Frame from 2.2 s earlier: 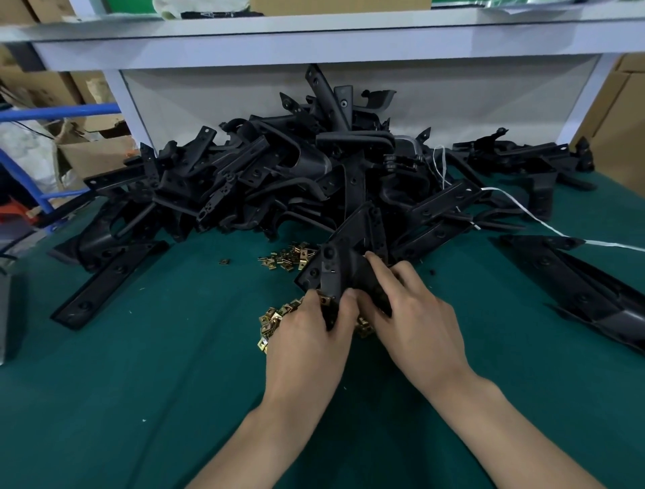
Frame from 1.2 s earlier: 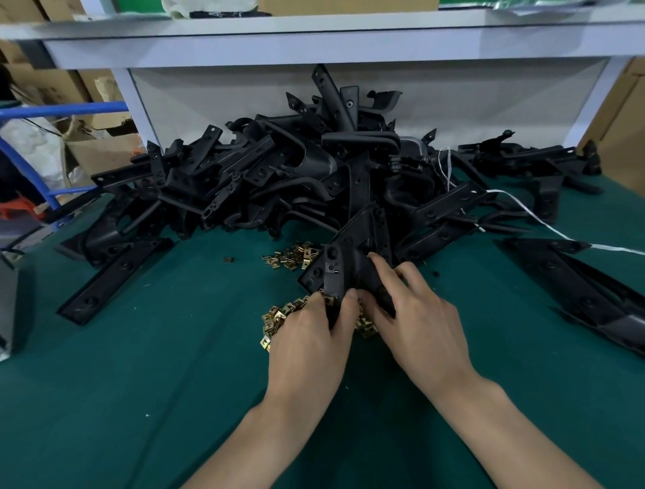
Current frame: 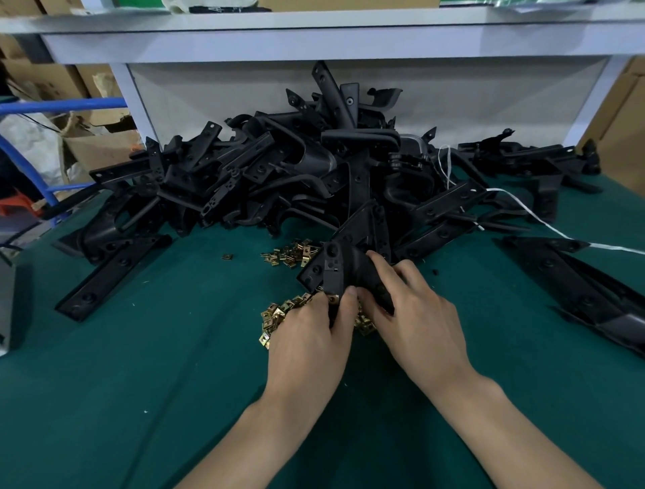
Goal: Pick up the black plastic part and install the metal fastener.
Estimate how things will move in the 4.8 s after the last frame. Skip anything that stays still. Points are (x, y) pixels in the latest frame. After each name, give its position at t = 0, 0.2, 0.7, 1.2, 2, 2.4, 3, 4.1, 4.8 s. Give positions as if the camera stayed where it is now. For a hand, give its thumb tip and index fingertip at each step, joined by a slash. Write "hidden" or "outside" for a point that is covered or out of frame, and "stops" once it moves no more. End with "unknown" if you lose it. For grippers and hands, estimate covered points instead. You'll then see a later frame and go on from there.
black plastic bracket: (360, 274) (361, 274) (361, 272) (361, 272) (362, 272) (365, 270) (382, 265) (394, 262) (390, 268)
brass clip fastener: (333, 299) (334, 298) (338, 294) (337, 293) (339, 289) (340, 287) (357, 272) (372, 270) (367, 275)
left hand: (354, 289)/(333, 334) (358, 290)/(333, 330) (356, 293)/(334, 325) (352, 295)/(331, 322) (359, 291)/(328, 293) (357, 288)/(332, 292) (330, 303)/(313, 278) (316, 284)/(317, 287) (329, 269)/(332, 261)
right hand: (358, 292)/(371, 254) (359, 292)/(372, 255) (360, 289)/(372, 251) (358, 289)/(371, 251) (359, 288)/(374, 251) (362, 286)/(376, 250) (377, 278)/(391, 246) (388, 274)/(400, 242) (383, 277)/(395, 245)

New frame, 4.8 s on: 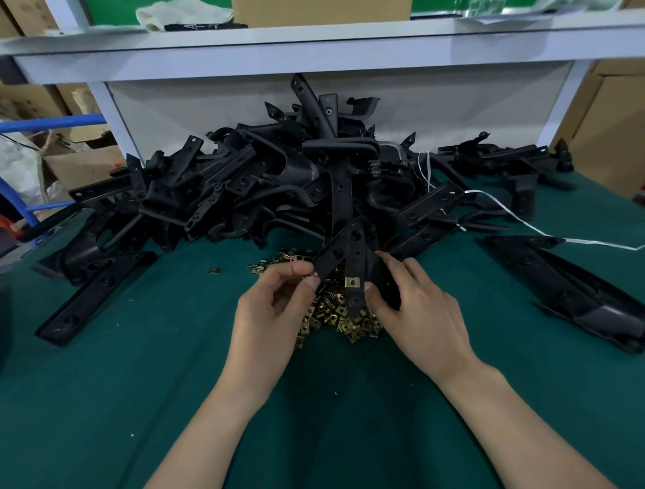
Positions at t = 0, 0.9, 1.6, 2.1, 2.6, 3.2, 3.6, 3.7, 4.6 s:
black plastic bracket: (375, 274) (374, 276) (360, 283) (358, 285) (356, 289) (354, 290) (356, 289) (355, 289) (347, 298)
brass clip fastener: (353, 282) (352, 285) (339, 303) (336, 308) (334, 314) (332, 318) (333, 316) (332, 316) hidden
brass clip fastener: (313, 274) (320, 278) (319, 277) (319, 279) (317, 281) (318, 286) (314, 290) (313, 291) (304, 300)
left hand: (313, 279)/(316, 271) (310, 278)/(323, 273) (308, 277)/(323, 274) (307, 278)/(320, 277) (306, 279)/(320, 283) (310, 281)/(323, 287) (315, 282)/(334, 288) (314, 282)/(334, 290) (332, 287)/(334, 304)
right hand: (368, 284)/(379, 251) (366, 285)/(376, 252) (357, 297)/(365, 261) (355, 301)/(359, 264) (351, 306)/(356, 267) (350, 307)/(353, 268) (352, 306)/(358, 266) (351, 307)/(357, 267) (347, 316)/(348, 273)

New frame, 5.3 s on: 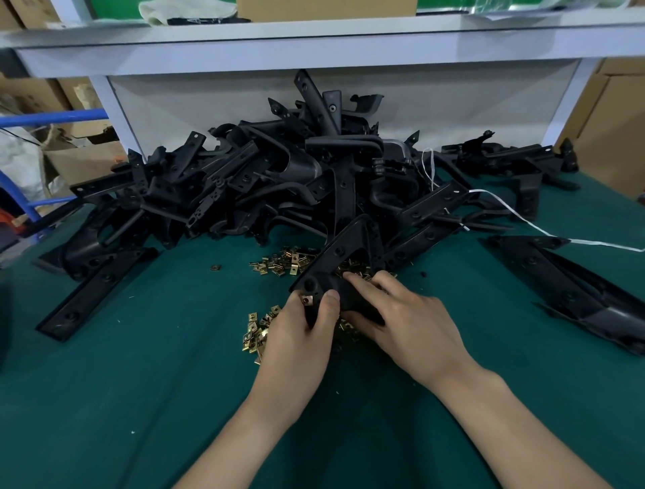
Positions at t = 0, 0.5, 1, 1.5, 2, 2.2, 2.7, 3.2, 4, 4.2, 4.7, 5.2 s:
black plastic bracket: (349, 297) (348, 298) (348, 298) (349, 301) (349, 301) (350, 301) (349, 300) (350, 295) (350, 296) (350, 294) (357, 287) (357, 287)
brass clip fastener: hidden hidden hidden hidden hidden hidden hidden hidden hidden hidden (310, 309) (326, 303)
brass clip fastener: (307, 299) (310, 301) (309, 301) (310, 303) (311, 303) (312, 303) (313, 303) (315, 295) (314, 296) (315, 294) (328, 275) (331, 275)
left hand: (333, 289)/(327, 318) (330, 290)/(322, 326) (332, 289)/(328, 315) (331, 294)/(324, 329) (332, 294)/(322, 332) (331, 294)/(324, 333) (332, 294)/(327, 328) (340, 300)/(317, 326) (335, 301)/(313, 335) (339, 300)/(316, 333) (335, 291)/(326, 279) (331, 298)/(336, 285)
right hand: (348, 314)/(349, 272) (347, 315)/(349, 274) (347, 317)/(349, 274) (347, 318)/(348, 276) (346, 318)/(347, 276) (347, 316)/(348, 276) (347, 317)/(347, 276) (346, 313)/(350, 271) (346, 312)/(349, 272) (348, 312)/(351, 272) (349, 301)/(357, 260) (351, 299)/(354, 262)

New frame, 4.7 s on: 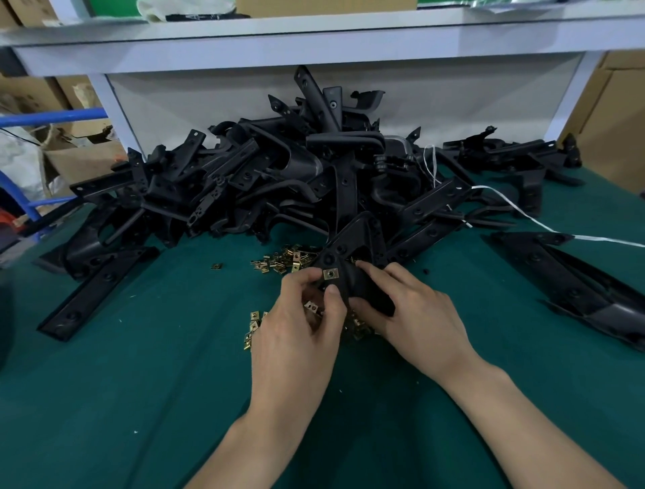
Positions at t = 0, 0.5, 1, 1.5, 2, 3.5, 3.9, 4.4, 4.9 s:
black plastic bracket: (360, 285) (360, 285) (368, 280) (368, 280) (363, 280) (358, 278) (356, 279) (369, 319) (354, 310)
brass clip fastener: (312, 308) (328, 301) (344, 295) (346, 297) hidden (331, 301) (333, 302) (339, 296) (337, 283)
brass clip fastener: (331, 273) (333, 273) (342, 261) (340, 262) (336, 265) (328, 266) (329, 268) (373, 276) (374, 280)
left hand: (337, 290)/(328, 277) (333, 296)/(338, 283) (354, 305)/(339, 253) (342, 300)/(340, 272) (352, 298)/(341, 270) (348, 298)/(329, 272) (359, 289)/(337, 272) (366, 301)/(369, 263) (351, 290)/(340, 271)
right hand: (351, 299)/(359, 258) (354, 297)/(356, 260) (360, 290)/(367, 251) (361, 290)/(366, 252) (356, 291)/(367, 254) (354, 289)/(364, 252) (358, 290)/(365, 252) (371, 285)/(366, 254) (360, 293)/(367, 271)

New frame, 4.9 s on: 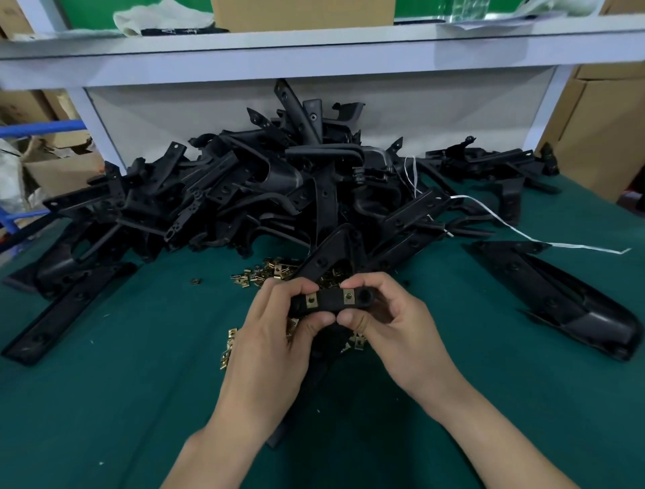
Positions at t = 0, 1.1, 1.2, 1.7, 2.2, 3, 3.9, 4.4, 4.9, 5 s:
black plastic bracket: (329, 328) (321, 331) (321, 332) (322, 331) (322, 332) (322, 333) (323, 334) (379, 350) (320, 355) (318, 354)
brass clip fastener: (311, 300) (310, 301) (310, 301) (309, 300) (308, 300) (310, 301) (312, 301) (318, 295) (325, 289) (317, 286)
left hand: (326, 308)/(315, 288) (321, 315)/(310, 292) (321, 316)/(310, 293) (324, 313)/(311, 289) (322, 314)/(314, 291) (325, 314)/(316, 294) (325, 318)/(309, 298) (367, 334)/(368, 285) (320, 331)/(341, 304) (301, 331)/(321, 292)
right hand: (335, 310)/(341, 287) (336, 313)/(338, 290) (337, 314)/(337, 289) (337, 311)/(338, 285) (336, 311)/(338, 284) (336, 314)/(338, 289) (336, 315)/(342, 292) (374, 285)/(340, 269) (337, 311)/(345, 259) (333, 314)/(341, 276)

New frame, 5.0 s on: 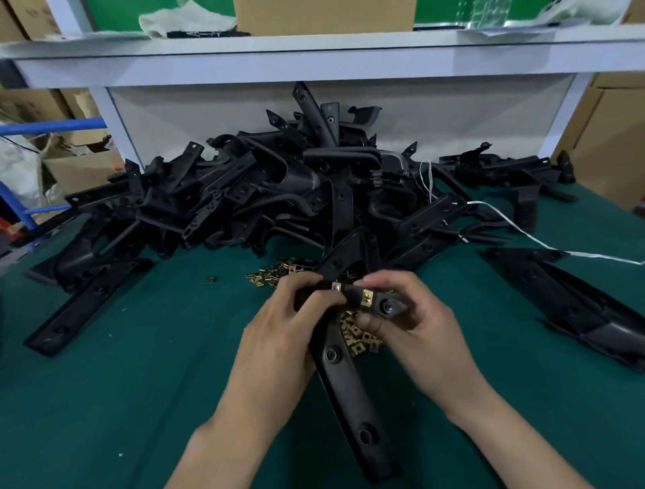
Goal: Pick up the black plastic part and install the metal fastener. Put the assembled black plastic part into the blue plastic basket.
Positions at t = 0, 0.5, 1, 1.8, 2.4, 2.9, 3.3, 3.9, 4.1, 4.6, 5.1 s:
black plastic bracket: (337, 355) (359, 347) (367, 353) hidden hidden hidden hidden hidden hidden hidden hidden
brass clip fastener: (337, 287) (329, 300) (328, 304) hidden hidden hidden hidden hidden hidden hidden hidden
black plastic bracket: (338, 256) (338, 256) (338, 256) (338, 256) (338, 256) (338, 256) (330, 262) (342, 236) (368, 253) (419, 301) (406, 305)
right hand: (353, 316)/(362, 278) (356, 317)/(361, 288) (361, 317)/(360, 293) unknown

